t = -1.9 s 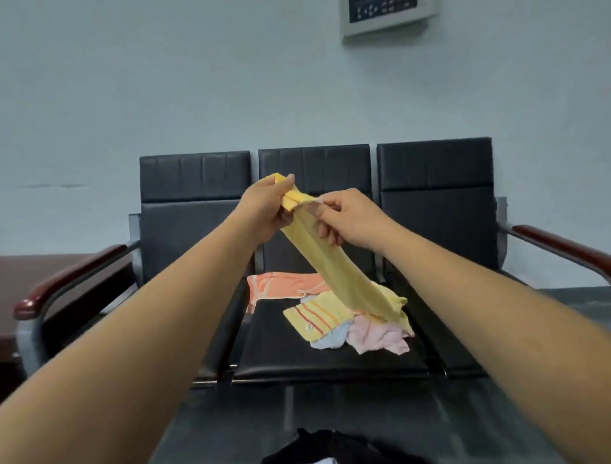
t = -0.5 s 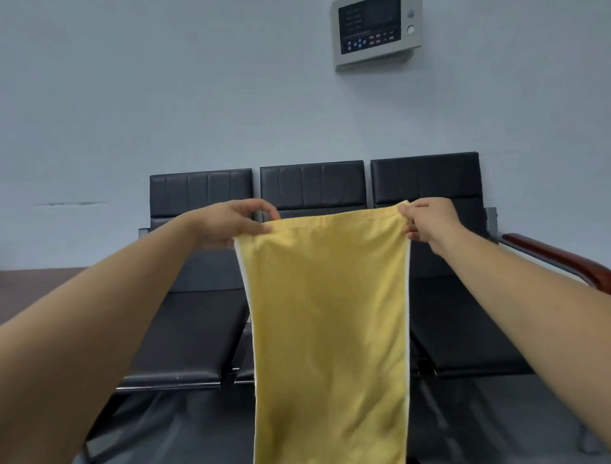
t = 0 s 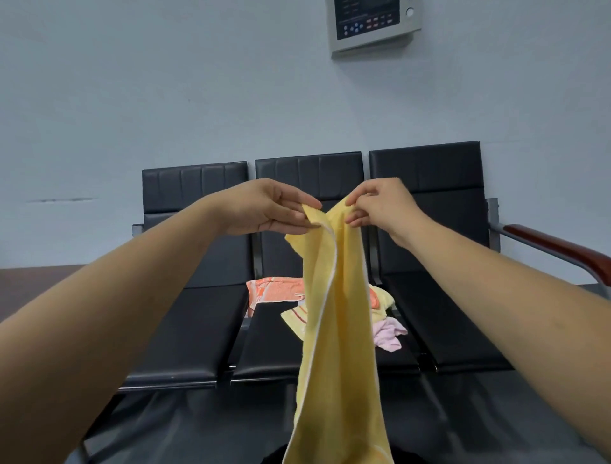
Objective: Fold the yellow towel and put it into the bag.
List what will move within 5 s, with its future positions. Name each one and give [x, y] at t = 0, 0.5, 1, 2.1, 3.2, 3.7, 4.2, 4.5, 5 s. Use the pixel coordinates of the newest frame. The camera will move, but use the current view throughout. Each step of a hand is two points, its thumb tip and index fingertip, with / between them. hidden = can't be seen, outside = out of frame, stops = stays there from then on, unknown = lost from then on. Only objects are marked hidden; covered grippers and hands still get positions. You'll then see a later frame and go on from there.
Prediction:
yellow towel with patterned border: [338, 344] [332, 358] [329, 310] [326, 316] [325, 328] [310, 331] [326, 333] [321, 352] [333, 352]
left hand: [299, 219]/[318, 212] [308, 226]/[296, 238] [288, 169]/[284, 180] [296, 277]/[304, 276] [304, 323]/[309, 331] [301, 289]/[303, 284] [296, 296]/[302, 302] [295, 307]/[303, 302] [295, 315]/[298, 309]
right hand: [363, 204]/[349, 206] [313, 224]/[316, 227] [356, 162]/[357, 165] [345, 211]/[344, 208] [327, 289]/[323, 293] [329, 313]/[325, 311] [350, 286]/[342, 285] [347, 309]/[340, 307] [351, 301]/[345, 298]

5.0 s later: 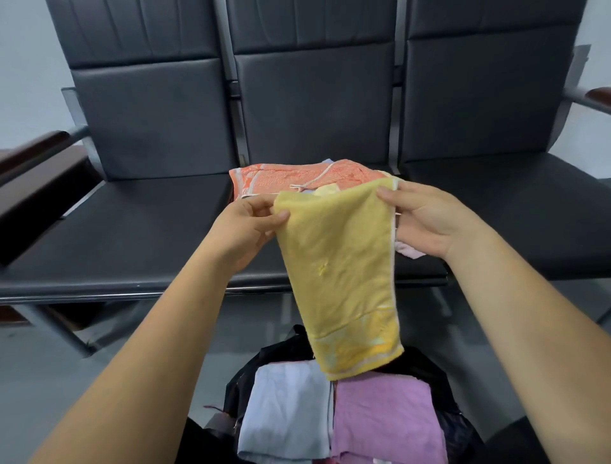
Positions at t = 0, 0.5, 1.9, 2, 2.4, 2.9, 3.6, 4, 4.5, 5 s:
yellow towel with patterned border: [344, 268] [340, 261] [339, 247] [339, 245] [333, 235] [317, 257] [343, 248] [345, 260] [355, 259] [389, 303]
left hand: [289, 215]/[292, 208] [290, 210]/[295, 201] [288, 196]/[287, 196] [286, 195]/[283, 200] [284, 191]/[280, 158] [283, 207]/[288, 201] [304, 220]/[308, 208] [298, 232]/[301, 205] [311, 249]/[310, 221] [358, 285]/[348, 282]
right hand: [375, 195]/[365, 192] [378, 197]/[366, 197] [384, 180]/[380, 181] [388, 178]/[381, 179] [362, 198]/[366, 159] [344, 234]/[341, 185] [375, 201]/[364, 200] [365, 217]/[361, 196] [376, 241]/[375, 208] [422, 282]/[424, 274]

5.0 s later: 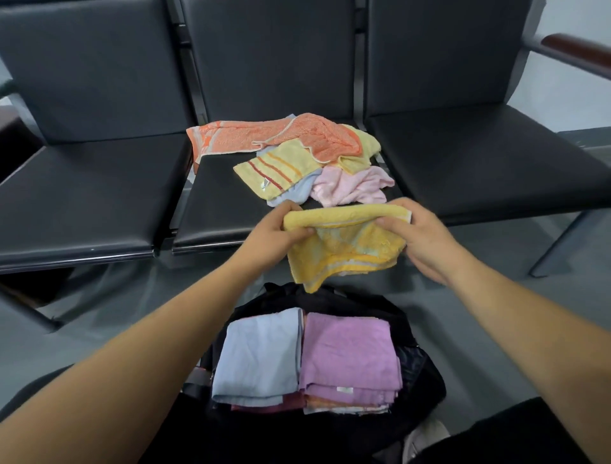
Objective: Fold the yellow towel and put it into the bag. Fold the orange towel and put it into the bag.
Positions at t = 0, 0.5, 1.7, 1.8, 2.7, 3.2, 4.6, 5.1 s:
yellow towel with patterned border: [344, 243] [346, 355] [349, 332] stops
orange towel with leaf pattern: [286, 133] [286, 133] [286, 133] [286, 133] [279, 127] [269, 160] [227, 110] [239, 89]
left hand: [314, 229]/[305, 226] [318, 320]/[298, 310] [262, 201]/[260, 189] [264, 192]/[260, 174] [271, 132]/[250, 101] [260, 78]/[261, 102] outside outside
right hand: [376, 222]/[377, 214] [363, 322]/[374, 324] [344, 187]/[350, 175] [336, 175]/[344, 162] [301, 108]/[300, 116] [297, 98]/[327, 112] [416, 19]/[425, 20] outside

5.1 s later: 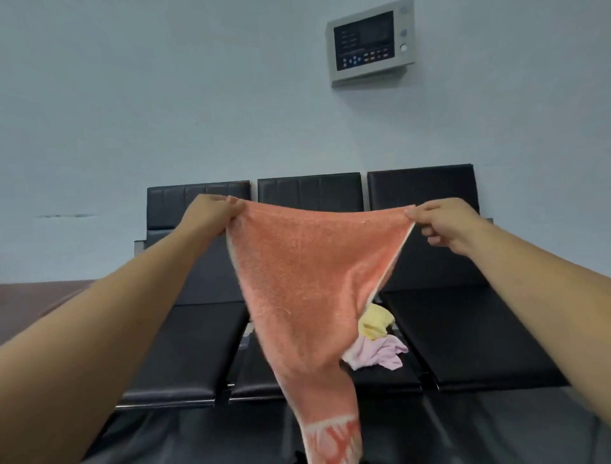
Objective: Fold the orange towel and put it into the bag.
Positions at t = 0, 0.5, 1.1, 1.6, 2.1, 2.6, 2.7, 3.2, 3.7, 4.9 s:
orange towel with leaf pattern: [310, 301] [347, 353] [334, 370] [333, 379] [350, 372] [337, 330] [331, 330] [320, 323] [306, 341] [336, 361]
left hand: [244, 203]/[244, 210] [274, 234]/[284, 233] [319, 252]/[310, 264] [322, 257]/[318, 269] [307, 309]/[303, 310] [294, 233]/[295, 233] [291, 224]/[292, 220] [283, 201]/[288, 200] [287, 231]/[289, 235] [327, 334]/[331, 338]
right hand: [406, 215]/[408, 217] [404, 218]/[404, 210] [326, 258]/[327, 262] [320, 274]/[324, 277] [364, 264]/[366, 268] [372, 241]/[374, 237] [368, 237]/[364, 232] [354, 209]/[349, 210] [330, 251]/[326, 254] [336, 305]/[331, 304]

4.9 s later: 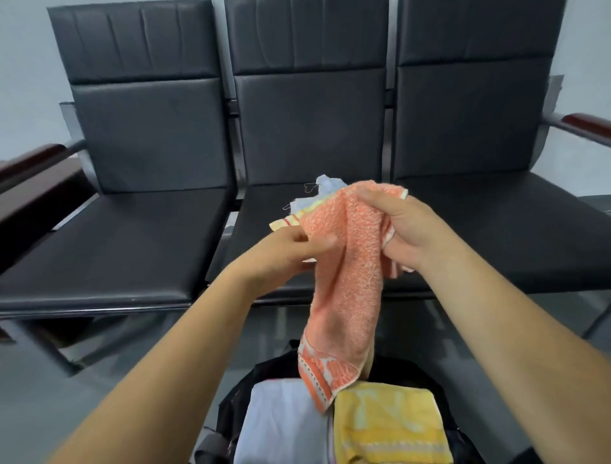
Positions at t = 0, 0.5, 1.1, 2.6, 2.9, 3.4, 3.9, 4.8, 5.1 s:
orange towel with leaf pattern: [348, 273] [337, 275] [332, 281] [333, 266] [326, 253] [325, 231] [325, 276] [332, 270] [343, 275]
left hand: [338, 237]/[341, 241] [309, 201]/[328, 207] [294, 216]/[297, 220] [282, 211]/[287, 203] [280, 204]/[281, 201] [293, 201]/[286, 164] [298, 232]/[295, 206] [296, 252]/[304, 244] [303, 228]/[297, 229]
right hand: [354, 194]/[344, 192] [371, 200]/[351, 201] [376, 209]/[360, 208] [382, 202]/[371, 199] [382, 196]/[378, 194] [357, 222]/[363, 168] [354, 263]/[345, 232] [361, 259]/[357, 237] [369, 227]/[373, 214]

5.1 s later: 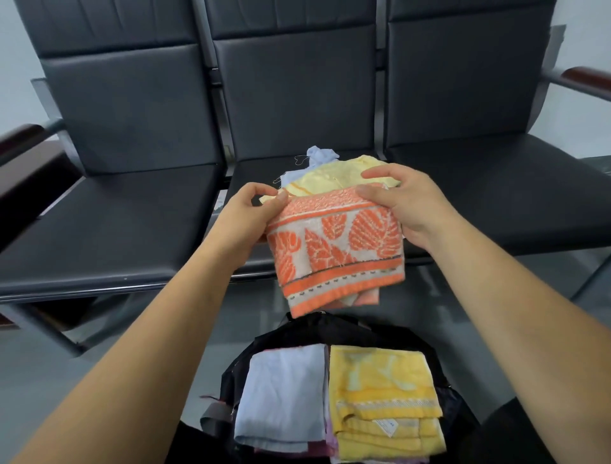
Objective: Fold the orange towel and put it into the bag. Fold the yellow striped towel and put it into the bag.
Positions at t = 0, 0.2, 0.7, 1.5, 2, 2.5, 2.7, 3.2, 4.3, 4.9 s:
orange towel with leaf pattern: [336, 247] [334, 242] [321, 228] [371, 372] [382, 409] [380, 380] stops
yellow striped towel: [337, 176] [337, 176] [337, 176] [337, 176] [337, 176] [337, 176] [337, 176] [326, 149] hidden hidden
left hand: [287, 196]/[282, 197] [303, 230]/[290, 197] [278, 195]/[277, 193] [346, 366]/[321, 324] [364, 417]/[351, 361] [320, 240]/[312, 245] [294, 219]/[286, 208] [287, 188]/[282, 196] [306, 167]/[305, 177] [227, 156]/[227, 177]
right hand: [355, 191]/[359, 179] [354, 209]/[354, 184] [353, 196]/[353, 182] [388, 362]/[387, 357] [415, 396]/[400, 365] [397, 248]/[394, 254] [379, 218]/[383, 209] [323, 203]/[329, 181] [411, 37]/[401, 46] [433, 93]/[445, 84]

